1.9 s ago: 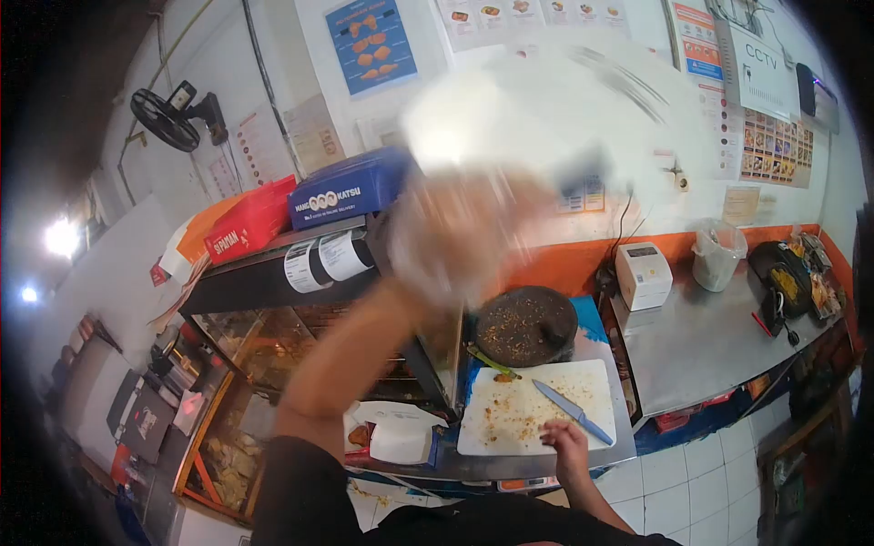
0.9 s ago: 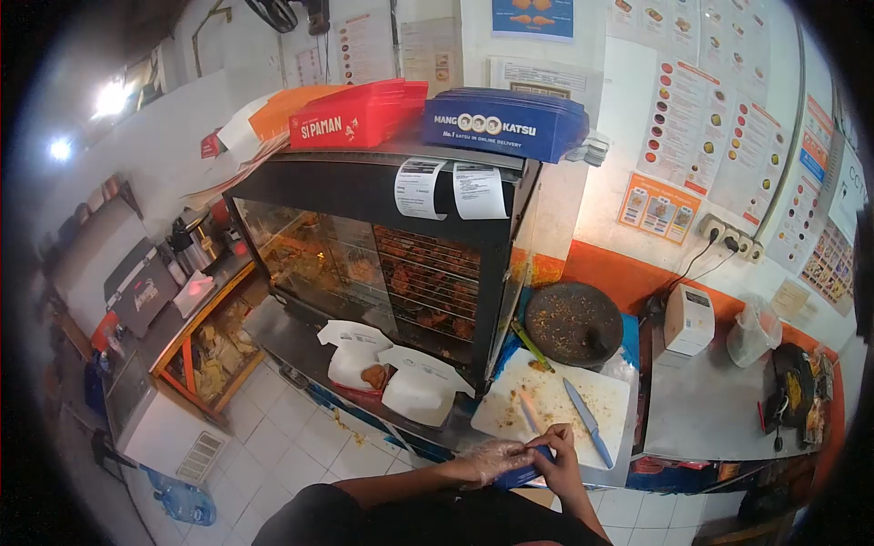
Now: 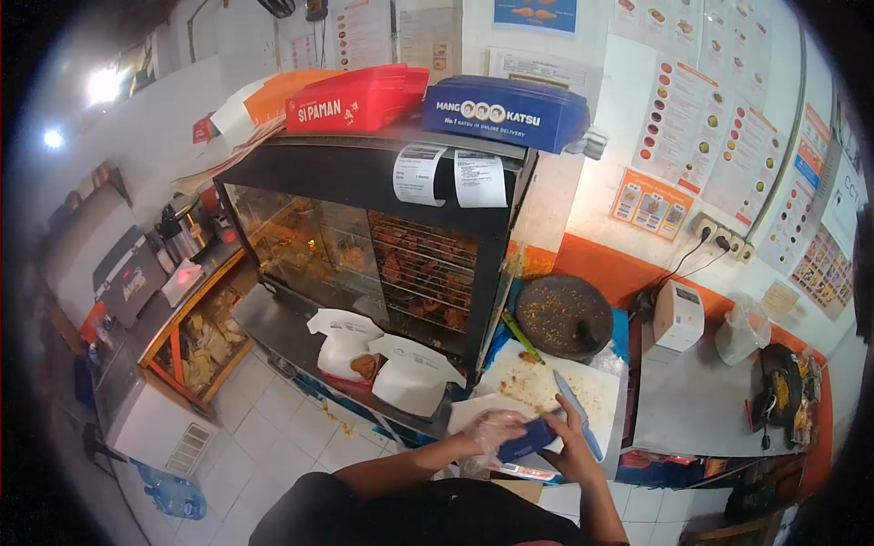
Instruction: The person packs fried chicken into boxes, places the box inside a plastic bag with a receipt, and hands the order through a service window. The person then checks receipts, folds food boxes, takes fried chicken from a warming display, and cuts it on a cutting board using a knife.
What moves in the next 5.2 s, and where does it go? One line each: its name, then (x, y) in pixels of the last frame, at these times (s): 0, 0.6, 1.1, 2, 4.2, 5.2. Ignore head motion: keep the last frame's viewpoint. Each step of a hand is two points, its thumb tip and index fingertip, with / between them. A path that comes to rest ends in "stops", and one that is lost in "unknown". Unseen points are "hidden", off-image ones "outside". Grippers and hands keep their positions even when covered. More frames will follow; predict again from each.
blue takeaway box with white interior: (511, 437) (524, 399) (517, 396) (468, 418) (429, 395) (429, 395)
breaded fried chicken cutlet: hidden hidden hidden (484, 232) (492, 229) (537, 397)
left hand: (525, 433)/(529, 427) (527, 389)/(524, 384) (531, 384)/(534, 383) (440, 415)/(438, 413) (435, 182)/(456, 180) (536, 407)/(541, 387)
right hand: (539, 453)/(544, 422) (539, 415)/(556, 413) (539, 405)/(545, 402) (525, 437)/(517, 434) (522, 458)/(522, 452) (585, 446)/(591, 439)

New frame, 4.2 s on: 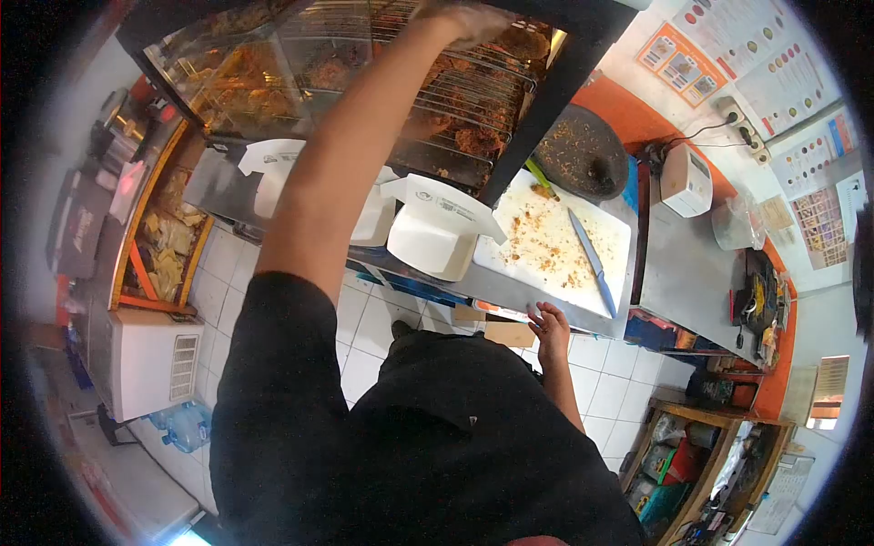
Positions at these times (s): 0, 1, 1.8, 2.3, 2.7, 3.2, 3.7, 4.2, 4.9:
blue-handled kitchen knife: (591, 259) (589, 254) (605, 265) (610, 259) (610, 258) (602, 260) (603, 261) (610, 260) (598, 263)
breaded fried chicken cutlet: (516, 40) (549, 238) (510, 241) (541, 256) (541, 257) (543, 260) (543, 261) (548, 259) (538, 263)
left hand: outside (564, 256)/(571, 233) (565, 235)/(557, 214) (596, 255)/(593, 235) (582, 236)/(600, 225) (581, 239)/(592, 228) (581, 243)/(595, 234) (584, 238)/(602, 227) (573, 236)/(581, 227)
right hand: (545, 313)/(543, 306) (601, 301)/(606, 293) (618, 302)/(619, 300) (621, 290)/(613, 302) (620, 279)/(614, 291) (610, 282)/(609, 294) (610, 286)/(608, 300) (613, 284)/(613, 296) (604, 283)/(601, 295)

